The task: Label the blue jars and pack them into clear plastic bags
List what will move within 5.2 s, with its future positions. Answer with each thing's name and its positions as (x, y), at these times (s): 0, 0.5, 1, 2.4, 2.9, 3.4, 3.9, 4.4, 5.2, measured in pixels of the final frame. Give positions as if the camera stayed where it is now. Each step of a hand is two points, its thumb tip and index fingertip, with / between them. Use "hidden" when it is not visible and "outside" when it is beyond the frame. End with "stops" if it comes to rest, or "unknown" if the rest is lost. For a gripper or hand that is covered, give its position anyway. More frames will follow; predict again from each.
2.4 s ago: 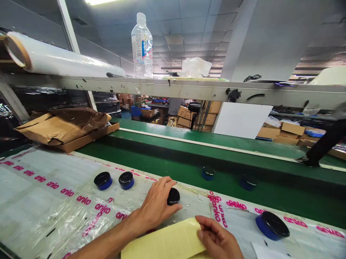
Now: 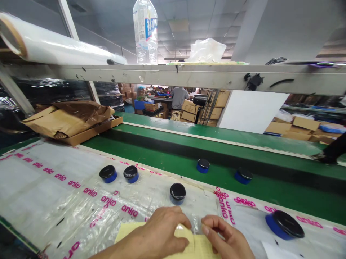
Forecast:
yellow label sheet: (162, 241) (158, 242) (157, 243) (170, 236) stops
small clear sticker: hidden (193, 224) (196, 227) (192, 222) (189, 223) (191, 223) (194, 220) (196, 204) hidden
left hand: (183, 245)/(193, 228) (199, 251)/(192, 236) (197, 237)/(195, 237) (197, 247)/(195, 219) (199, 235)/(192, 235) (188, 231)/(195, 230) (190, 230)/(193, 244) (183, 216)/(176, 179) (175, 224)/(177, 185)

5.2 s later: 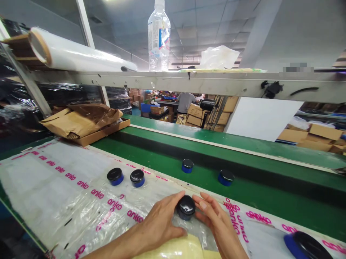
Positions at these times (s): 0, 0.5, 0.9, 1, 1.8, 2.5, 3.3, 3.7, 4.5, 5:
left hand: (183, 234)/(185, 192) (191, 236)/(190, 196) (177, 225)/(185, 192) (177, 224)/(184, 191) (181, 218)/(183, 188) (189, 220)/(189, 190) stops
right hand: (202, 198)/(200, 193) (209, 201)/(204, 196) (213, 201)/(202, 195) (214, 201)/(202, 195) (202, 207)/(197, 210) (194, 208)/(194, 222) (193, 213)/(191, 217) (193, 213)/(189, 215) (190, 207)/(190, 218) (191, 210)/(192, 221)

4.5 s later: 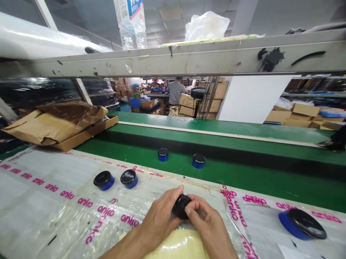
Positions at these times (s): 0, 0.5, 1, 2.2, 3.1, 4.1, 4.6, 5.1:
left hand: (186, 215)/(184, 188) (185, 216)/(185, 190) (184, 216)/(186, 191) (181, 216)/(184, 189) (180, 216)/(184, 189) (182, 215)/(185, 189) (182, 215)/(182, 185) (175, 216)/(176, 182)
right hand: (187, 205)/(187, 216) (187, 207)/(190, 220) (188, 207)/(190, 218) (189, 206)/(190, 217) (188, 207)/(189, 217) (188, 205)/(188, 207) (183, 201)/(185, 197) (197, 194)/(191, 192)

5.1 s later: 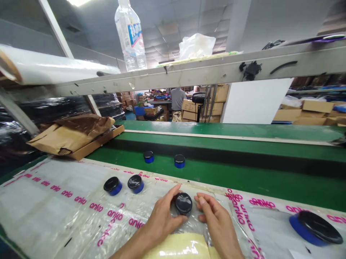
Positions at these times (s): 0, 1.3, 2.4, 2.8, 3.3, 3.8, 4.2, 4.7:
left hand: (181, 220)/(180, 185) (193, 229)/(187, 191) (190, 246)/(199, 230) (196, 237)/(197, 226) (192, 225)/(193, 241) (189, 218)/(194, 246) (190, 217)/(196, 227) (189, 218)/(194, 241)
right hand: (200, 196)/(195, 195) (190, 219)/(192, 229) (198, 222)/(190, 219) (195, 223)/(187, 218) (191, 218)/(190, 224) (191, 219)/(192, 229) (199, 215)/(198, 224) (196, 217)/(195, 225)

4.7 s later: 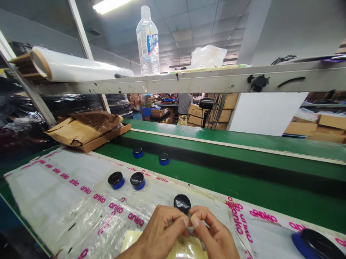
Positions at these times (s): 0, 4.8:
left hand: (187, 217)/(190, 241) (212, 205)/(204, 180)
right hand: (194, 217)/(192, 225) (222, 203)/(213, 199)

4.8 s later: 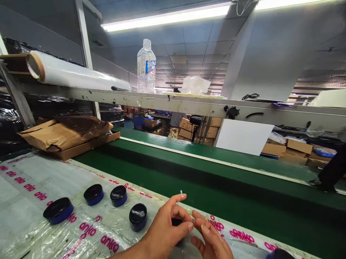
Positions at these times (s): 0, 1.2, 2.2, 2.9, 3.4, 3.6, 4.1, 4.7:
left hand: (194, 225)/(188, 197) (188, 232)/(190, 204) (180, 212)/(182, 197) (170, 249)/(178, 203) (177, 238)/(176, 198) (178, 240)/(175, 199) (176, 252)/(175, 203) (172, 247)/(176, 203)
right hand: (203, 222)/(196, 219) (192, 230)/(192, 243) (193, 227)/(186, 225) (197, 223)/(189, 222) (197, 222)/(189, 221) (195, 223)/(189, 221) (186, 226)/(181, 223) (187, 225)/(184, 219)

